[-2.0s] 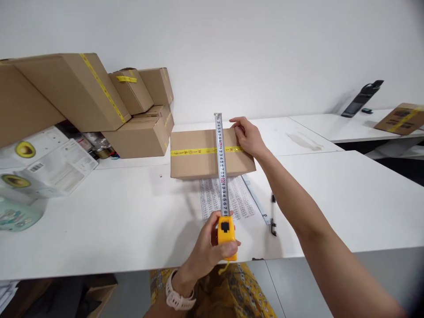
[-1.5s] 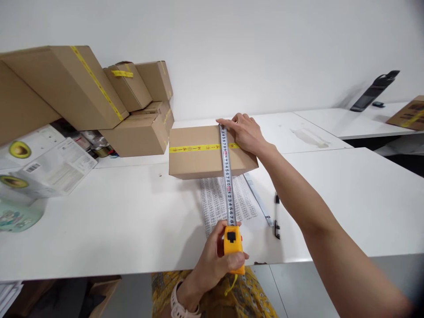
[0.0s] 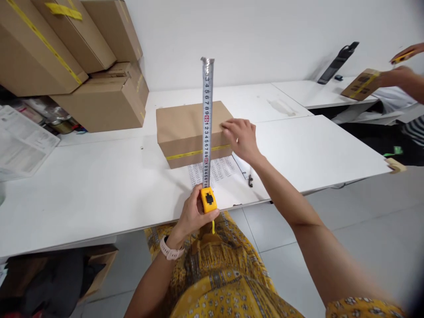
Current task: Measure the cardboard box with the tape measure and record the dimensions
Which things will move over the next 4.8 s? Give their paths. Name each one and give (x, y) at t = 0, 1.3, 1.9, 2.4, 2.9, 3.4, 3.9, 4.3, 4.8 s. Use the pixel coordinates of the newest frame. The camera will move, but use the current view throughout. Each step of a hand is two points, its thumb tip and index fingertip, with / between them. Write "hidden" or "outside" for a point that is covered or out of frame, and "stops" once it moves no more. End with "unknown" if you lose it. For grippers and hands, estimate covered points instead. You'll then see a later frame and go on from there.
yellow tape measure: (209, 201) (169, 183) (166, 184) stops
black and clear pen: (251, 176) (259, 169) (245, 183) (249, 181) stops
left hand: (220, 215)/(210, 194) (176, 185)/(169, 168) (223, 209)/(225, 191) stops
right hand: (228, 129)/(221, 122) (259, 167)/(253, 161) (236, 172)/(228, 174) (220, 178)/(224, 180) (222, 181)/(226, 185) stops

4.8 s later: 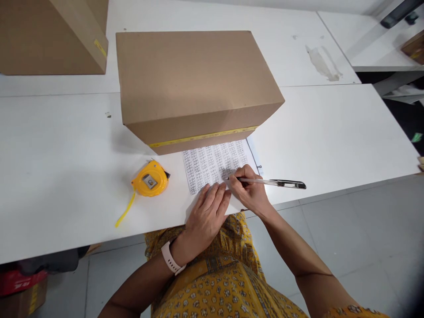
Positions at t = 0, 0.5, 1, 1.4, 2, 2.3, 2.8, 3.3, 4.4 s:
yellow tape measure: (150, 179) (150, 179) (150, 179) (150, 179) (150, 179) (150, 179) (150, 179) (150, 179) (212, 255)
black and clear pen: (267, 182) (270, 178) (269, 178) (268, 178) (268, 177) (269, 178) (270, 177) (283, 169) (330, 221)
left hand: (228, 210)/(228, 190) (229, 210)/(228, 191) (229, 210)/(228, 191) (228, 210)/(228, 191) (228, 210)/(228, 191) (228, 210)/(228, 191) (228, 211)/(229, 191) (229, 211)/(230, 193) (215, 277)/(218, 234)
right hand: (230, 177)/(237, 182) (232, 174)/(240, 180) (232, 175)/(239, 180) (232, 175)/(239, 180) (233, 174)/(240, 180) (233, 174)/(241, 180) (233, 174)/(241, 180) (279, 155)/(271, 148) (243, 245)/(238, 251)

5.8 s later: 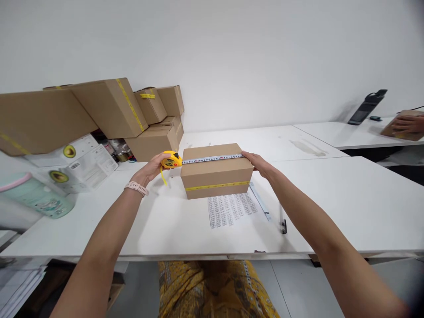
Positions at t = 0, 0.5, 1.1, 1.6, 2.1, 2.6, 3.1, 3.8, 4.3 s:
cardboard box with yellow tape stripe: (216, 170) (216, 170) (216, 170) (216, 170) (215, 170) (218, 164) (216, 164) (216, 165) (214, 185)
yellow tape measure: (170, 160) (170, 168) (232, 208) (239, 214) (182, 199) (204, 224) (213, 249) (212, 254) (215, 248)
left hand: (172, 156)/(174, 156) (177, 171)/(182, 168) (236, 196)/(242, 199) (245, 207)/(245, 207) (188, 194)/(180, 187) (213, 232)/(208, 202) (221, 261)/(221, 228) (218, 275)/(221, 235) (222, 271)/(219, 232)
right hand: (241, 151)/(241, 159) (247, 141)/(250, 149) (227, 141)/(224, 150) (231, 139)/(225, 147) (248, 159)/(245, 156) (241, 142)/(240, 143) (237, 143)/(234, 144) (231, 145)/(219, 141) (227, 177)/(229, 160)

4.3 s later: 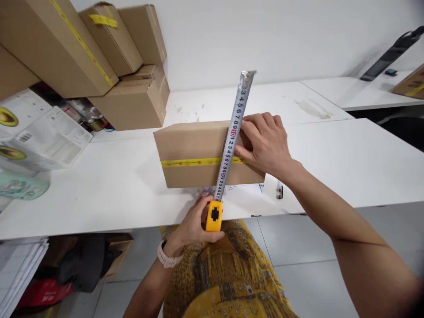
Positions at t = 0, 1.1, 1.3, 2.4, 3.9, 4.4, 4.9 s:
cardboard box with yellow tape stripe: (211, 155) (230, 128) stops
yellow tape measure: (214, 216) (233, 259) (219, 253) (204, 125) stops
black and clear pen: (280, 188) (280, 188) (280, 188) (299, 181) (274, 168) stops
left hand: (222, 237)/(217, 202) (240, 292)/(230, 219) (227, 275)/(212, 215) (235, 205)/(235, 177) unknown
right hand: (228, 145)/(230, 123) (308, 193)/(290, 191) (270, 216)/(255, 211) (292, 170)/(280, 177) (246, 170)/(253, 175) stops

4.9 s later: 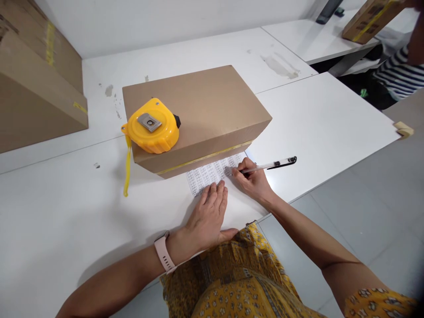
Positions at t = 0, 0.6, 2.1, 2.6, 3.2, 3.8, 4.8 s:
yellow tape measure: (152, 127) (152, 127) (152, 127) (152, 127) (152, 127) (150, 122) (106, 232)
black and clear pen: (267, 166) (268, 164) (268, 164) (268, 164) (286, 166) (264, 164) (264, 164)
left hand: (238, 231)/(225, 188) (237, 230)/(225, 188) (237, 230)/(225, 188) (237, 229)/(226, 188) (236, 228)/(225, 189) (182, 145)/(154, 105) (116, 277)/(98, 232)
right hand: (230, 170)/(239, 175) (233, 168)/(241, 174) (233, 168)/(242, 173) (234, 169)/(243, 173) (268, 152)/(266, 150) (280, 148)/(271, 141) (336, 145)/(318, 166)

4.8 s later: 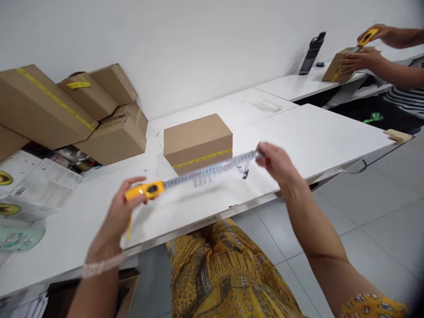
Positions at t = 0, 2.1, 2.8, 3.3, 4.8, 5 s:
yellow tape measure: (146, 191) (155, 145) (211, 202) (221, 190) (143, 165) (152, 180)
left hand: (149, 192)/(145, 179) (148, 138)/(151, 139) (197, 191)/(206, 176) (205, 172)/(216, 173) (134, 156)/(138, 153) (143, 170)/(149, 163)
right hand: (253, 140)/(256, 155) (215, 123)/(223, 129) (194, 106)/(199, 113) (191, 118)/(196, 121) (208, 114)/(213, 118) (208, 112)/(213, 118)

